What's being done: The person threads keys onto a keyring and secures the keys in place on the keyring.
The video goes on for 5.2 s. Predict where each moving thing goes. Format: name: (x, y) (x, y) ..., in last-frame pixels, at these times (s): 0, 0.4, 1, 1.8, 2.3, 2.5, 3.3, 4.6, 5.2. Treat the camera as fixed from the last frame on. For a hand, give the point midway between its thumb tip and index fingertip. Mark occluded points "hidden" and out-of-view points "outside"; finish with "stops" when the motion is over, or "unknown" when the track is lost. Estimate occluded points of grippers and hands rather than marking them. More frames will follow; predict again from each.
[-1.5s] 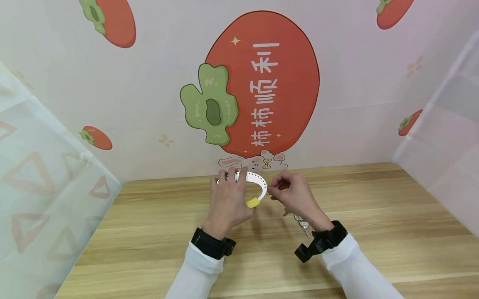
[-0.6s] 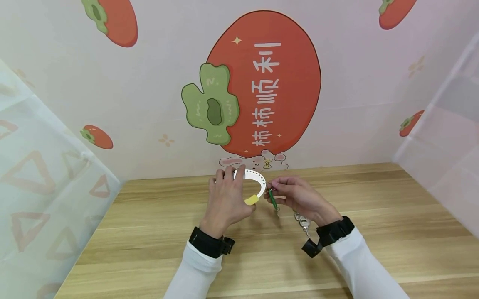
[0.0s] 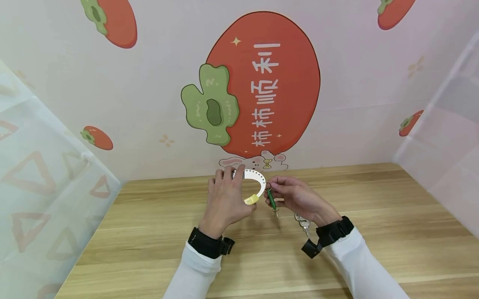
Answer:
brass key with green tag on a small ring: (272, 199) (276, 198) (277, 197) (278, 197) (275, 194) (274, 193) (275, 193) (263, 197) (262, 196)

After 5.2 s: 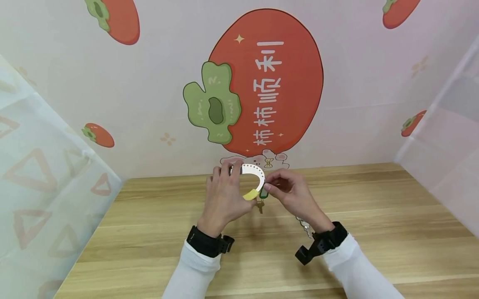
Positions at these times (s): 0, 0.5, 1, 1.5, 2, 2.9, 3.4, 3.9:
brass key with green tag on a small ring: (263, 195) (272, 199) (275, 186) (277, 185) (280, 185) (281, 187) stops

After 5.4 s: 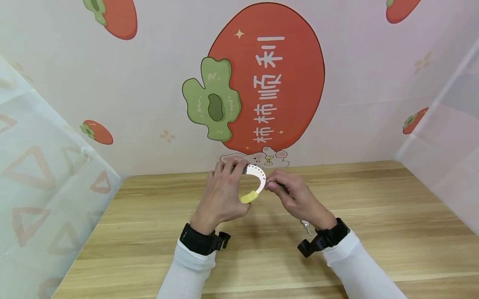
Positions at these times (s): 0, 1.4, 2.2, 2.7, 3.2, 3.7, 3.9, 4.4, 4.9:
brass key with green tag on a small ring: (281, 187) (281, 193) (284, 193) (286, 194) (288, 196) (283, 192) (282, 192) (284, 192) (282, 185)
right hand: (262, 189) (269, 187) (273, 185) (275, 185) (272, 187) (270, 184) (270, 184) (270, 184) (267, 186)

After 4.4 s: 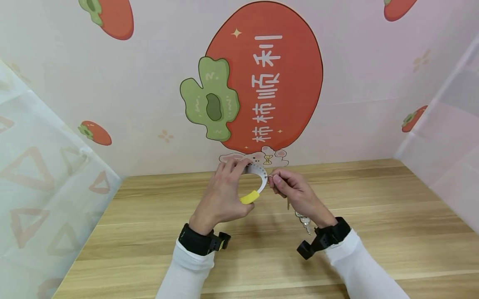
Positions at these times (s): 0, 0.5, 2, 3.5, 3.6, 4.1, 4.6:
brass key with green tag on a small ring: (283, 192) (281, 185) (268, 184) (267, 187) stops
right hand: (269, 184) (266, 186) (262, 188) (263, 195) stops

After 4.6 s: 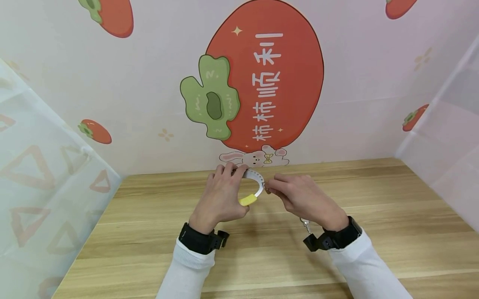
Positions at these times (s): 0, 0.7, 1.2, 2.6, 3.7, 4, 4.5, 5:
brass key with green tag on a small ring: (268, 188) (269, 186) (269, 185) (278, 187) (268, 189) stops

